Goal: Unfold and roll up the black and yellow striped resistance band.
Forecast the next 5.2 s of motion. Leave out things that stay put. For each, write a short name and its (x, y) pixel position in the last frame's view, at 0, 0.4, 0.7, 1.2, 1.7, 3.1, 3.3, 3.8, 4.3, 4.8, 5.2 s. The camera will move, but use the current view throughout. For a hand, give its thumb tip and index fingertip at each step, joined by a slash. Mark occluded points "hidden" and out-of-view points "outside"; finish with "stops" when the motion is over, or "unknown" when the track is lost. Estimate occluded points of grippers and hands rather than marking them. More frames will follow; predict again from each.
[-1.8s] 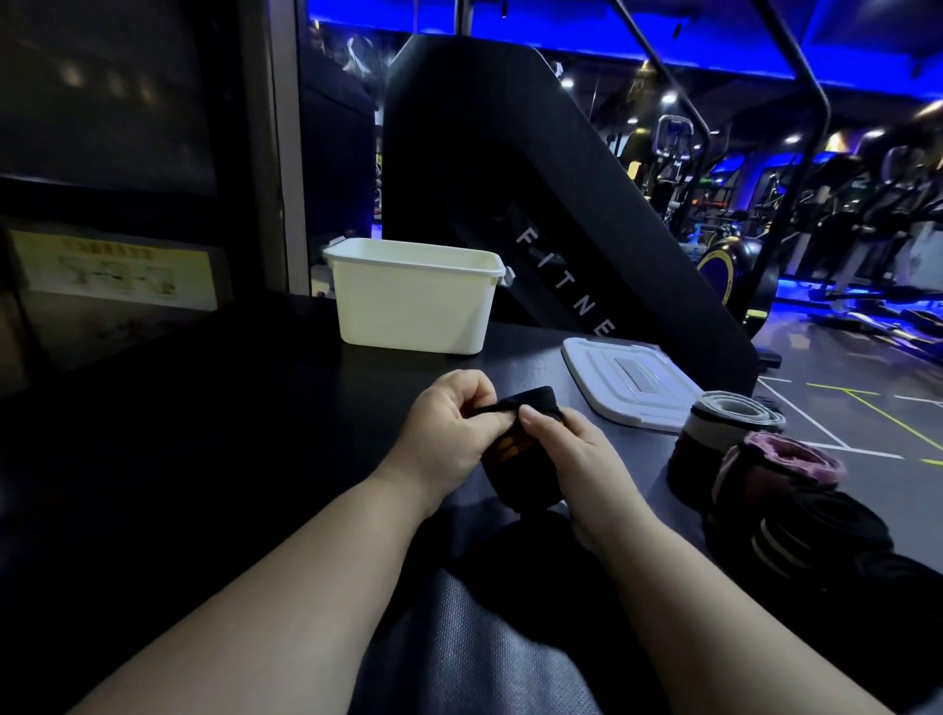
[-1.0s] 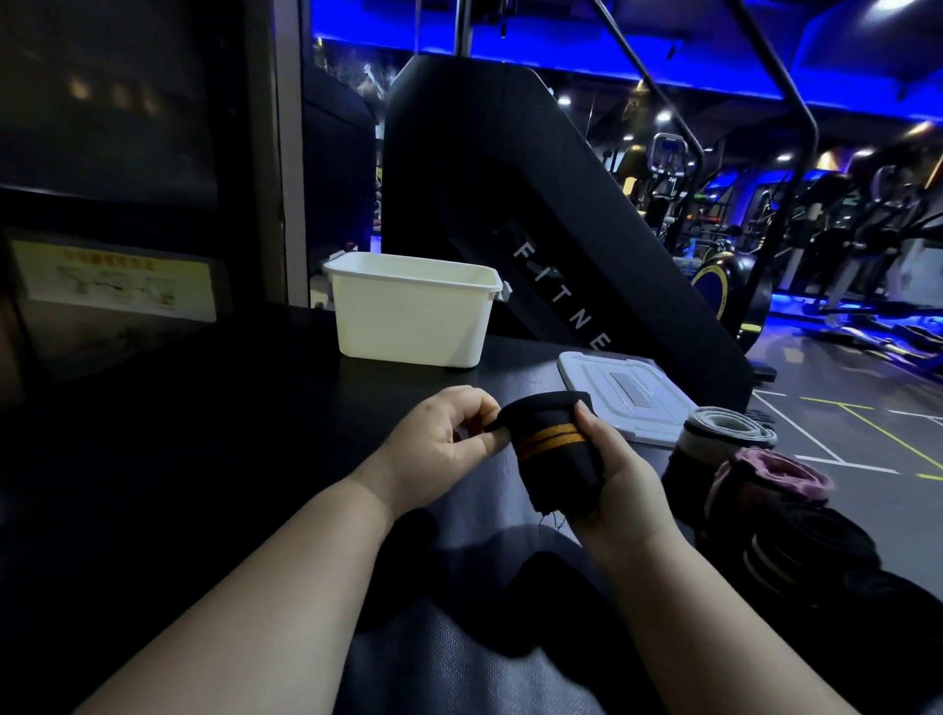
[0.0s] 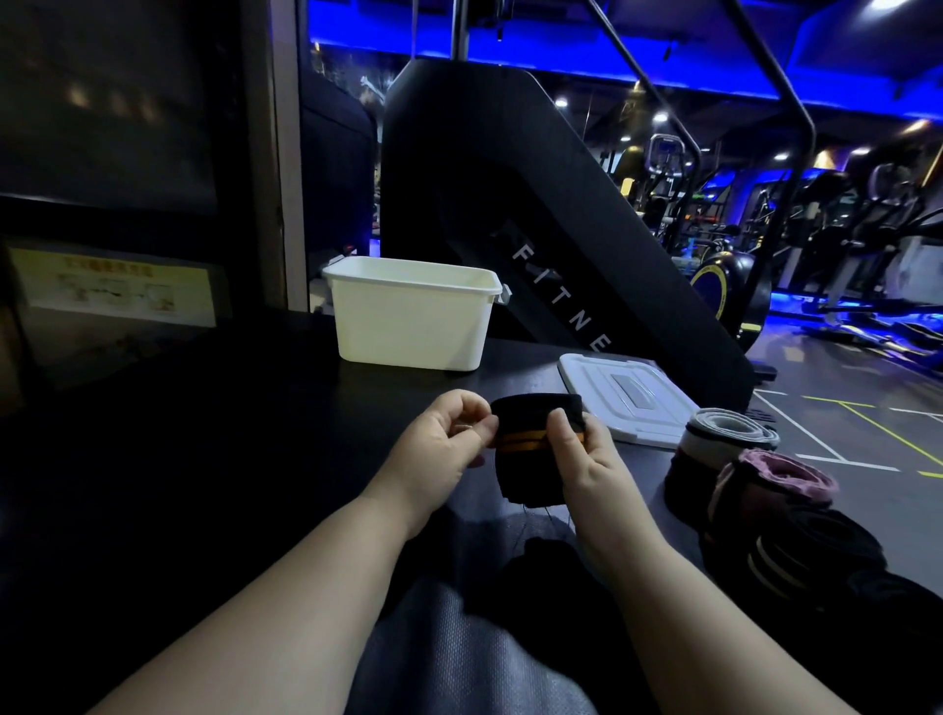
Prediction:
black and yellow striped resistance band: (533, 448) (523, 466) (538, 483) (532, 449) (523, 451) (535, 480) stops
left hand: (496, 417)/(495, 421) (518, 429)/(519, 423) (528, 465)/(536, 438) (509, 455)/(512, 412) (518, 449)/(516, 421) (484, 437)/(483, 441) (471, 420)/(464, 430) (483, 445)/(476, 444) (454, 423)/(448, 430) (470, 437)/(466, 416) (492, 450)/(494, 435)
right hand: (548, 405)/(538, 416) (552, 398)/(524, 433) (548, 409)/(528, 447) (546, 419)/(545, 422) (527, 438)/(552, 409) (521, 486)/(546, 416) (509, 492)/(536, 423) (515, 491)/(539, 434) (516, 495)/(528, 429) (512, 496)/(529, 431) (512, 504)/(523, 434)

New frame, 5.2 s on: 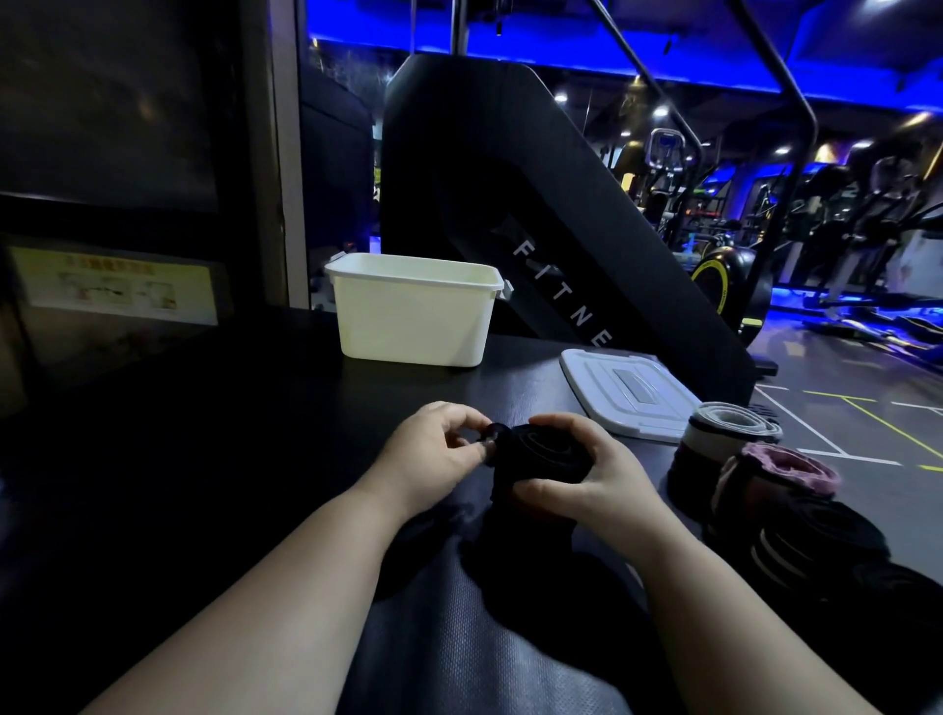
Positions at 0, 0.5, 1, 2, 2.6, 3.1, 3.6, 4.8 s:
black and yellow striped resistance band: (538, 478) (538, 472) (527, 475) (517, 492) (523, 468) (536, 465) (540, 470) (524, 455)
left hand: (495, 445)/(498, 429) (493, 443)/(489, 439) (494, 436)/(498, 435) (503, 442)/(503, 457) (489, 418)/(490, 430) (510, 438)/(508, 423) (521, 451)/(521, 439) (507, 429)/(507, 418)
right hand: (517, 497)/(527, 429) (518, 482)/(536, 424) (544, 511)/(518, 437) (517, 546)/(500, 446) (499, 495)/(531, 454) (505, 459)/(549, 443) (508, 452)/(557, 444) (514, 434)/(517, 433)

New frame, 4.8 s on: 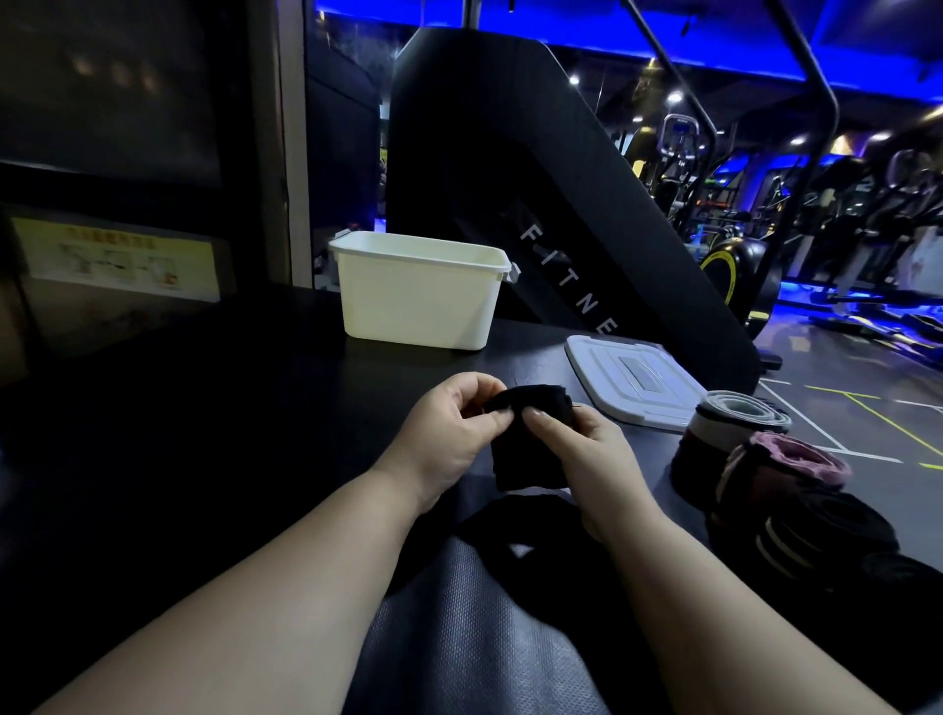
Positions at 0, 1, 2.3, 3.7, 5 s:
black and yellow striped resistance band: (529, 438) (526, 439) (530, 433) (509, 443) (588, 425)
left hand: (512, 410)/(513, 399) (511, 417)/(522, 392) (524, 392)/(518, 389) (505, 386)/(500, 412) (569, 451)/(567, 401)
right hand: (520, 416)/(522, 416) (522, 397)/(519, 397) (553, 389)/(529, 401) (505, 436)/(513, 403) (594, 449)/(609, 410)

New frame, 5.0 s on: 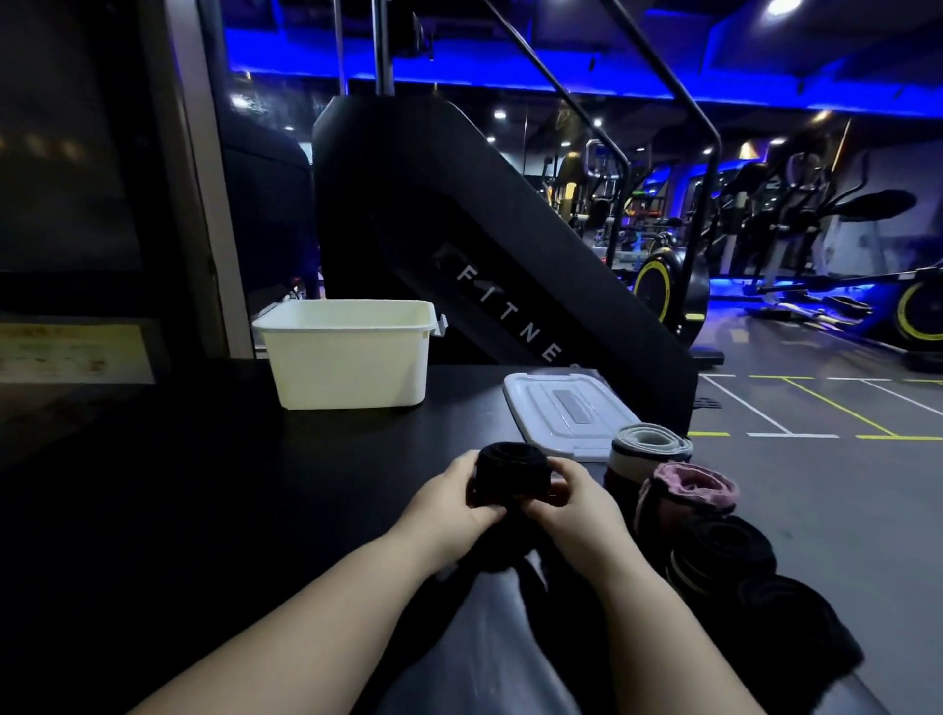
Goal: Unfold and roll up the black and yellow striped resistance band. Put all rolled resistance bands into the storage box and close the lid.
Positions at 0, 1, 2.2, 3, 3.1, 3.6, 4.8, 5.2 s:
black and yellow striped resistance band: (511, 479) (566, 464) (561, 470) stops
white plastic storage box: (349, 354) (349, 354) (349, 354) (349, 354) (349, 354) (358, 353) (315, 448) (304, 464)
left hand: (497, 506)/(493, 456) (537, 489)/(552, 444) (478, 476)/(468, 481) (301, 391)/(292, 405) (298, 378)/(279, 386) (305, 360)/(265, 359) (217, 486)/(184, 489) (98, 518)/(125, 473)
right hand: (518, 501)/(530, 461) (573, 459)/(575, 453) (537, 496)/(557, 499) (379, 404)/(404, 404) (380, 394)/(411, 393) (391, 370)/(431, 368) (379, 492)/(424, 478) (481, 457)/(479, 440)

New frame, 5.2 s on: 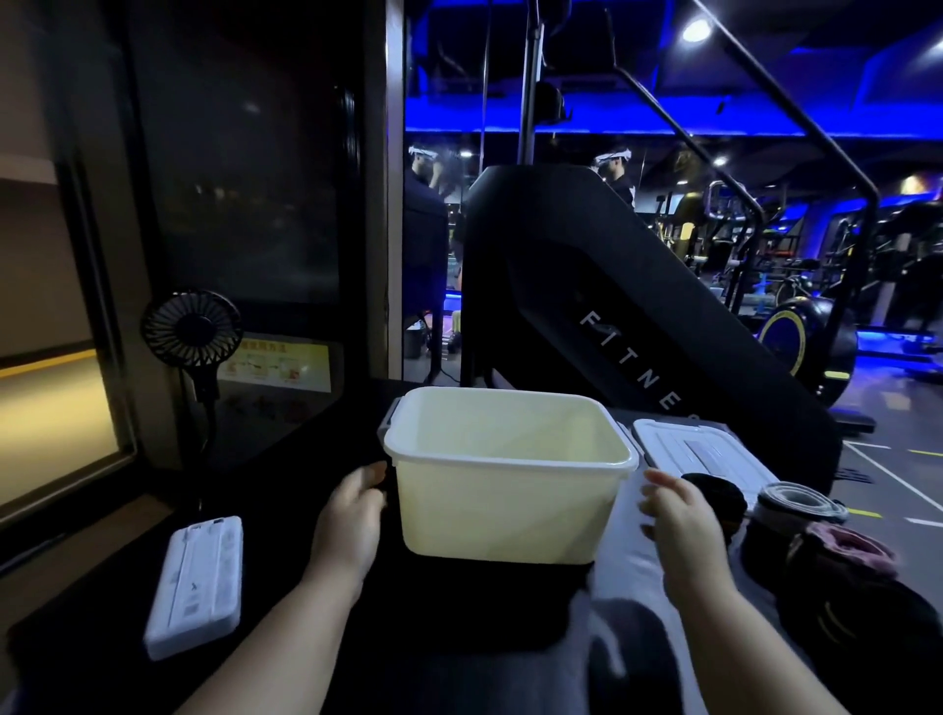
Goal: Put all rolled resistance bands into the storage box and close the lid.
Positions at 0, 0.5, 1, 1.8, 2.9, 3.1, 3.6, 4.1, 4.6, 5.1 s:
black and yellow striped resistance band: (718, 506) (718, 506) (718, 506) (718, 506) (718, 506) (718, 506) (708, 521) (703, 539) (701, 569) (608, 573)
white plastic storage box: (507, 475) (505, 465) (509, 434) (516, 460) stops
left hand: (384, 491)/(392, 463) (389, 443)/(395, 450) (394, 481)/(391, 469) (408, 519)/(404, 515) (627, 549)/(616, 544) (664, 540)/(660, 535) (677, 500)/(678, 498) (669, 523)/(662, 514) (671, 529)/(660, 538) (578, 525)/(582, 539)
right hand: (646, 490)/(638, 476) (619, 456)/(612, 471) (607, 503)/(639, 455) (598, 538)/(638, 471) (713, 554)/(729, 542) (728, 551)/(731, 543) (723, 524)/(718, 517) (710, 526)/(716, 534) (702, 550)/(718, 564) (623, 543)/(635, 570)

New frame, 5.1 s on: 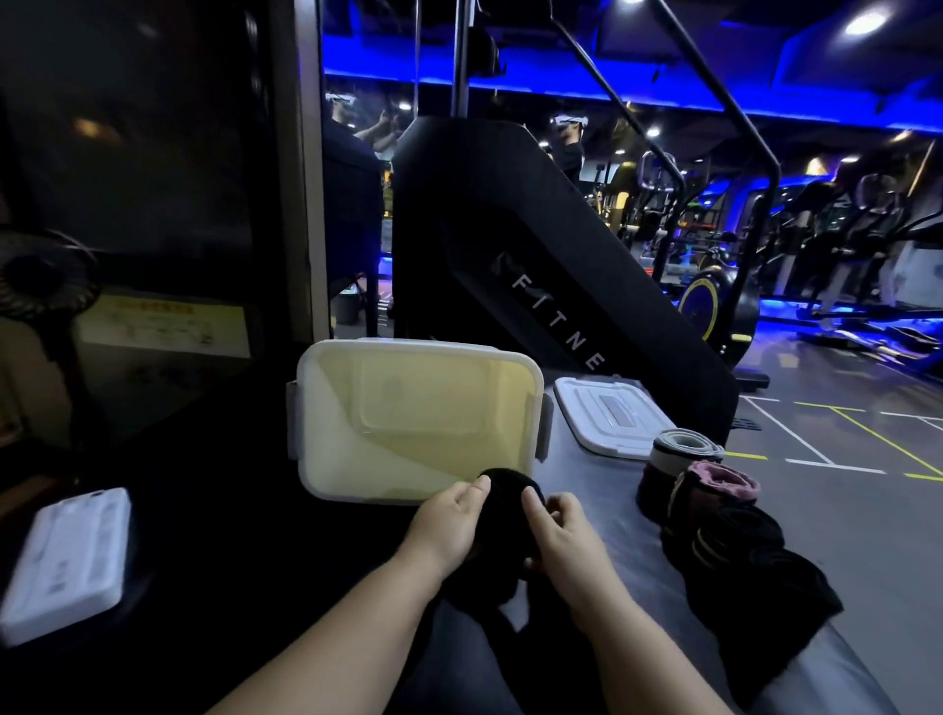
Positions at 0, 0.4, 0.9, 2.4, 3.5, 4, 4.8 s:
black and yellow striped resistance band: (504, 519) (456, 475) (465, 455) (466, 430) (487, 452) stops
plain black rolled resistance band: (775, 607) (775, 607) (775, 607) (775, 607) (775, 607) (762, 619) (645, 589)
left hand: (482, 477)/(487, 490) (434, 449)/(439, 448) (447, 455)/(447, 435) (460, 440)/(447, 428) (679, 598)/(665, 594) (747, 579)/(718, 603) (623, 531)/(614, 557)
right hand: (521, 490)/(532, 514) (458, 486)/(479, 471) (479, 468)/(481, 438) (491, 443)/(480, 426) (711, 660)/(701, 640) (844, 627)/(827, 643) (678, 565)/(678, 600)

